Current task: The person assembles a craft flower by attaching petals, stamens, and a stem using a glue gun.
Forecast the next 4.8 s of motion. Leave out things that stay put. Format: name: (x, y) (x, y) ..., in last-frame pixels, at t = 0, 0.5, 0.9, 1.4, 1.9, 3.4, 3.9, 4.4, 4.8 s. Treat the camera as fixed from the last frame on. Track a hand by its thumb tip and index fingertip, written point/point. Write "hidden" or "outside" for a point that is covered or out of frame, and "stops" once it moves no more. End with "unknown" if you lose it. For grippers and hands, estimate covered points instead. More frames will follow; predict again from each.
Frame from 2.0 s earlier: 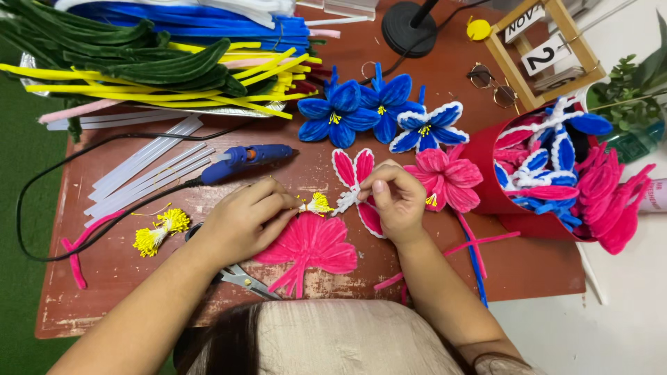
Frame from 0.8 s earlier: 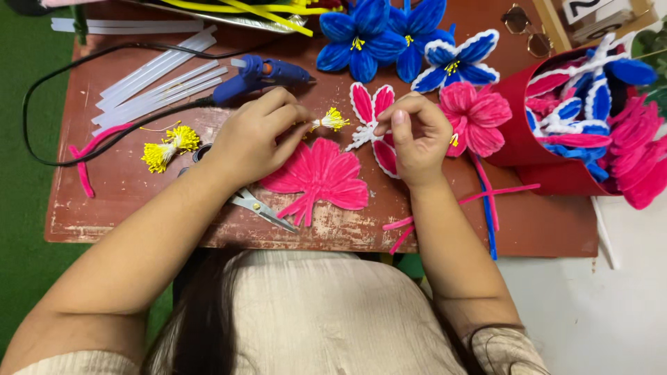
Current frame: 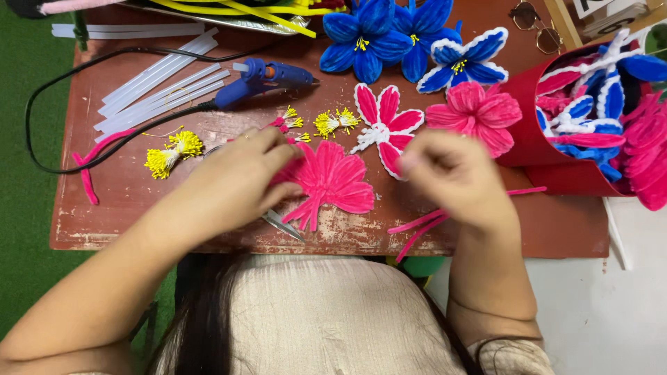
large pink pipe-cleaner petal fan: (325, 179) (324, 182) (340, 181) (454, 73) hidden (383, 62) (386, 64) (372, 80) (368, 81)
pink stem with yellow stamen tip: (421, 220) (421, 220) (421, 220) (421, 220) (441, 212) (391, 64) (389, 68) (361, 78) (356, 75)
left hand: (303, 192)/(300, 153) (302, 208)/(298, 148) (305, 202)/(298, 130) (407, 90)/(397, 65) (437, 236)/(427, 212) (372, 107)/(379, 87) (369, 108)/(378, 87) (360, 95)/(351, 97) (351, 91)/(340, 98)
right hand: (402, 161)/(409, 172) (341, 214)/(362, 186) (372, 203)/(385, 188) (476, 123)/(478, 66) unknown

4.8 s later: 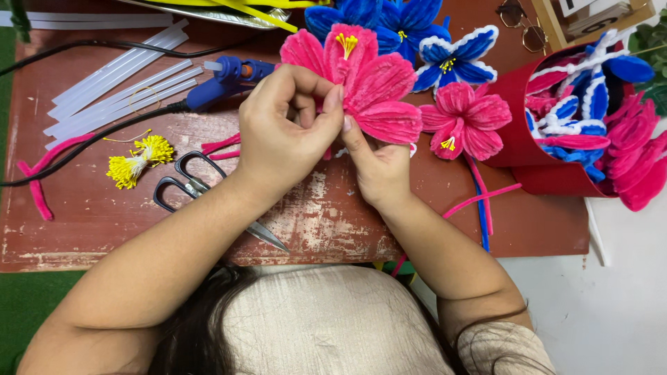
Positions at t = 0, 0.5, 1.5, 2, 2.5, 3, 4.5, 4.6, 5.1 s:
large pink pipe-cleaner petal fan: (354, 81) (363, 81) (363, 74) (354, 77) (363, 71) (377, 63) (369, 80) (370, 78) (379, 70)
pink stem with yellow stamen tip: (342, 75) (357, 81) (366, 72) (354, 76) (360, 75) (340, 199) (340, 131) (337, 128) (338, 140)
left hand: (336, 92)/(324, 100) (347, 102)/(342, 104) (349, 114)/(359, 94) (352, 105)/(341, 85) (348, 103)/(338, 100) (320, 206)/(320, 202) (333, 137)/(339, 124) (332, 133)/(336, 119) (345, 136)/(335, 124)
right hand: (346, 122)/(348, 101) (350, 114)/(357, 97) (359, 114)/(372, 86) (349, 119)/(357, 95) (355, 110)/(363, 91) (379, 97)/(370, 102) (361, 104)/(377, 82) (363, 102)/(378, 82) (369, 95)/(389, 73)

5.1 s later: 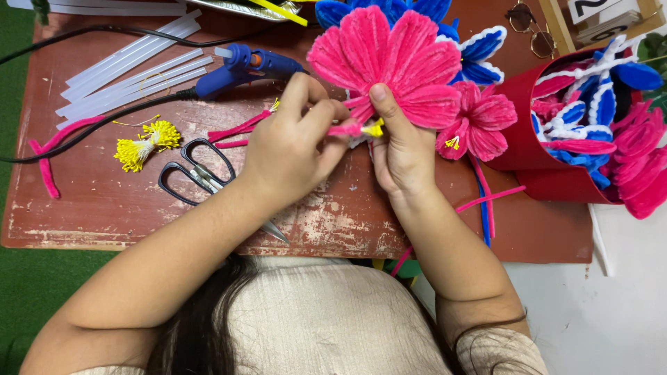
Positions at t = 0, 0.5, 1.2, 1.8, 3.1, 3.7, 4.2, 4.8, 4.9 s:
large pink pipe-cleaner petal fan: (386, 65) (385, 60) (384, 59) (385, 59) (368, 66) (366, 66) (363, 69) (354, 64) (355, 66)
pink stem with yellow stamen tip: (342, 130) (339, 129) (331, 124) (330, 124) (310, 103) (305, 102) (297, 98) (287, 93) (288, 95)
left hand: (349, 128)/(339, 115) (343, 133)/(345, 116) (335, 126)/(337, 113) (343, 132)/(341, 121) (356, 116)/(348, 100) (346, 113)/(342, 95) (346, 112)/(342, 92) (342, 97)/(336, 98) (343, 98)/(336, 97)
right hand: (375, 89)/(395, 68) (379, 89)/(399, 61) (378, 93)/(389, 74) (379, 84)/(388, 74) (365, 89)/(375, 71) (364, 98)/(380, 69) (362, 102)/(374, 73) (367, 104)/(365, 86) (353, 104)/(360, 80)

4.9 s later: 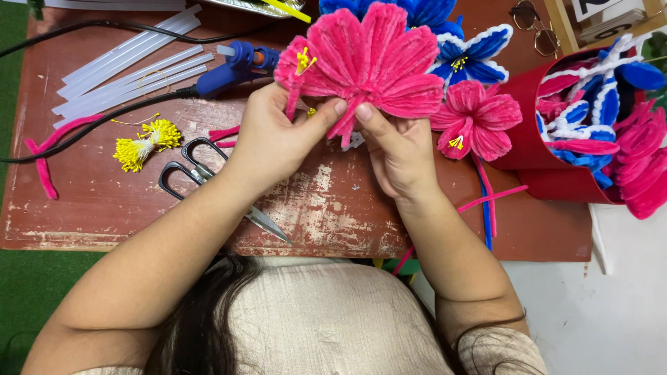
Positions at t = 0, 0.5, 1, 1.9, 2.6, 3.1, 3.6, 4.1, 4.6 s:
large pink pipe-cleaner petal fan: (362, 65) (380, 72) (392, 62) (395, 55) (395, 50) (397, 54) stops
pink stem with yellow stamen tip: (293, 94) (304, 105) (321, 102) (310, 197) stops
blue hot glue gun: (243, 64) (243, 64) (243, 64) (243, 64) (241, 54) (313, 66) (338, 68) (343, 66) (345, 66)
left hand: (349, 98)/(342, 96) (351, 110)/(349, 101) (347, 120)/(331, 104) (231, 115)/(187, 95) (246, 82)/(238, 59) (325, 92)/(301, 68) (357, 89)/(332, 63) (363, 87)/(303, 81) (365, 87)/(304, 81)
right hand: (359, 103)/(366, 79) (368, 94)/(384, 67) (382, 91)/(383, 76) (379, 92)/(381, 76) (373, 97)/(373, 107) (368, 100)/(360, 92) (365, 102)/(362, 93) (361, 102)/(364, 109) (363, 103)/(363, 89)

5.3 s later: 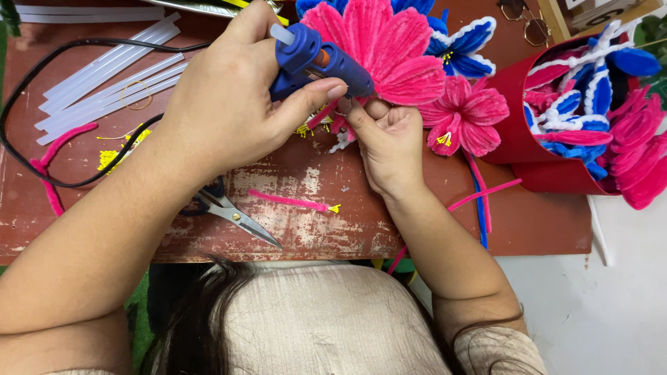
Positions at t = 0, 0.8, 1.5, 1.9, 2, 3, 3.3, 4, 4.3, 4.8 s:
blue hot glue gun: (317, 66) (315, 56) (301, 48) (300, 50) (299, 48) (298, 45) (295, 46) (292, 53) stops
left hand: (338, 89)/(278, 83) (334, 82)/(293, 65) (321, 72)/(300, 41) (322, 74)/(296, 53) (319, 72)/(302, 43) (315, 69)/(289, 40) (313, 69)/(285, 47) (311, 76)/(286, 46) (309, 76)/(281, 47) (312, 81)/(272, 63)
right hand: (345, 104)/(346, 109) (341, 102)/(339, 82) (343, 100)/(340, 112) (346, 98)/(344, 105) (345, 98)/(347, 108) (348, 99)/(347, 107) (349, 97)/(349, 97) (356, 93)/(356, 109) (357, 93)/(357, 109) (358, 92)/(357, 101)

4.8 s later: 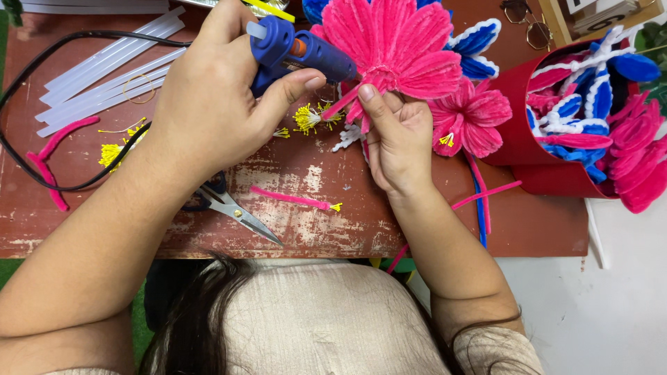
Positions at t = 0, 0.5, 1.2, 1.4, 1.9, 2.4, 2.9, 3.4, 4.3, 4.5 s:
large pink pipe-cleaner petal fan: (391, 49) (389, 43) (391, 43) (398, 42) (416, 35) (415, 36) (412, 37) (409, 37) (401, 39) (396, 40)
pink stem with yellow stamen tip: (296, 199) (296, 199) (296, 199) (296, 199) (296, 199) (296, 199) (296, 199) (307, 203) (358, 137) (362, 103)
blue hot glue gun: (298, 54) (292, 67) (286, 100) (271, 90) (250, 72) (252, 66) (238, 72) stops
left hand: (319, 79)/(278, 59) (314, 91)/(280, 65) (303, 114)/(272, 100) (287, 106)/(256, 90) (259, 94)/(246, 80) (256, 95)/(234, 61) (286, 197)/(281, 183) (297, 203)/(283, 196) (337, 160)/(340, 143) (346, 138)/(349, 117)
right hand: (363, 91)/(362, 100) (374, 85)/(372, 80) (392, 82)/(384, 79) (398, 81)/(396, 68) (411, 76)/(405, 77) (404, 76)/(407, 45) (401, 77)/(397, 57) (399, 78)/(406, 54) (391, 80)/(394, 66) (385, 86)/(397, 58)

